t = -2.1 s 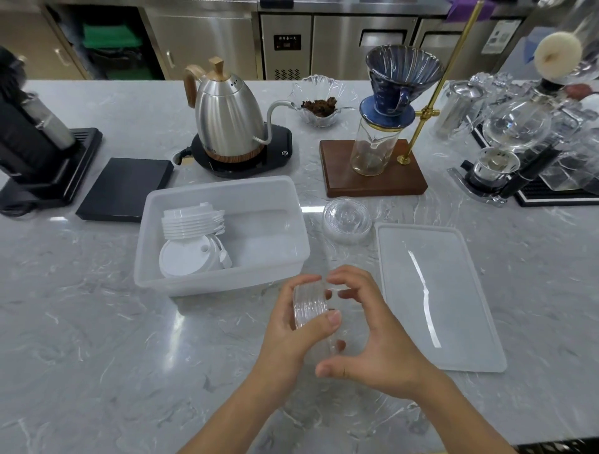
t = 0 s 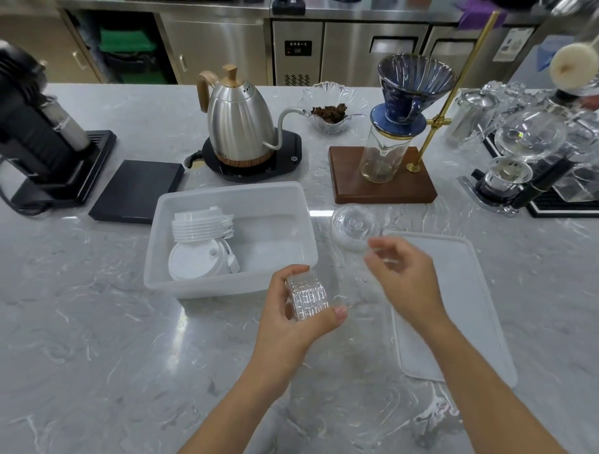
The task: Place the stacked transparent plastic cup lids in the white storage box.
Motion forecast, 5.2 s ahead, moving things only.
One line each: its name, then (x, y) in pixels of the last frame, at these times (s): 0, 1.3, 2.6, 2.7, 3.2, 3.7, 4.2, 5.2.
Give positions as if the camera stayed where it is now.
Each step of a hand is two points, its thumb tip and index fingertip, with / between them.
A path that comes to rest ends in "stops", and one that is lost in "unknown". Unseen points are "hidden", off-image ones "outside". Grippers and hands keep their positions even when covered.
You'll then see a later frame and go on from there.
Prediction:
stack of clear plastic cup lids: hidden (295, 297) (288, 282) (285, 280) (294, 268) (251, 224) (263, 229) (276, 243)

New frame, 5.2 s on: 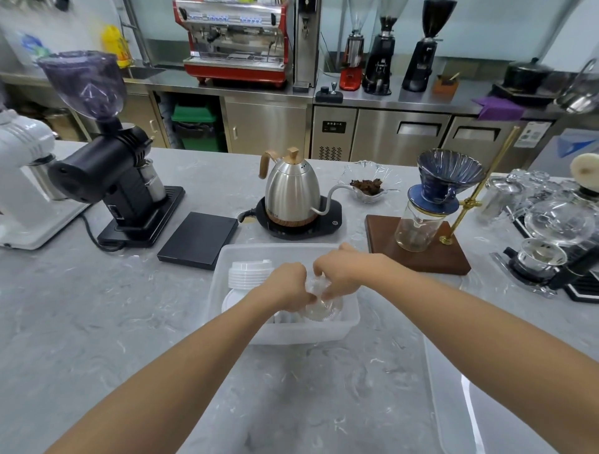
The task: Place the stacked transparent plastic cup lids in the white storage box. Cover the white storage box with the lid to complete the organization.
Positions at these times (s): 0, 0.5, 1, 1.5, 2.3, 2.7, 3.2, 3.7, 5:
translucent rectangular box lid: (487, 398) (487, 398) (487, 398) (487, 398) (487, 398) (487, 398) (487, 398) (488, 391) (284, 243)
left hand: (316, 295)/(300, 279) (308, 307)/(305, 269) (309, 312)/(305, 296) (307, 313)/(309, 284) (306, 290)/(307, 266) (311, 174)/(293, 192) (437, 263)/(427, 284) (446, 362)/(432, 336) (215, 228)/(237, 227)
right hand: (318, 294)/(318, 273) (333, 311)/(325, 278) (333, 314)/(329, 284) (332, 314)/(327, 284) (330, 298)/(320, 267) (348, 189)/(363, 189) (484, 261)/(490, 271) (535, 412)/(551, 387) (348, 249)/(357, 214)

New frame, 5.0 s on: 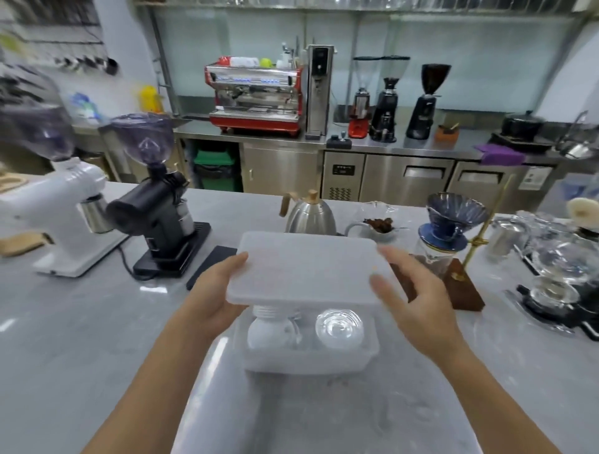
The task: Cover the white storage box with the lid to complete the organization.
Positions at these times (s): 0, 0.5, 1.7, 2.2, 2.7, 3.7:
translucent rectangular box lid: (312, 271) (301, 295) (311, 319) (320, 331) stops
white translucent storage box: (307, 337) (307, 337) (311, 349) (319, 362) stops
left hand: (248, 258)/(267, 258) (239, 289)/(246, 279) (253, 282)/(263, 283) (263, 280)/(271, 287) (297, 294)/(295, 288) (288, 308)/(273, 280)
right hand: (367, 277)/(374, 246) (350, 292)/(349, 273) (369, 292)/(362, 289) (378, 293)/(364, 295) (365, 296)/(356, 286) (373, 317)/(375, 294)

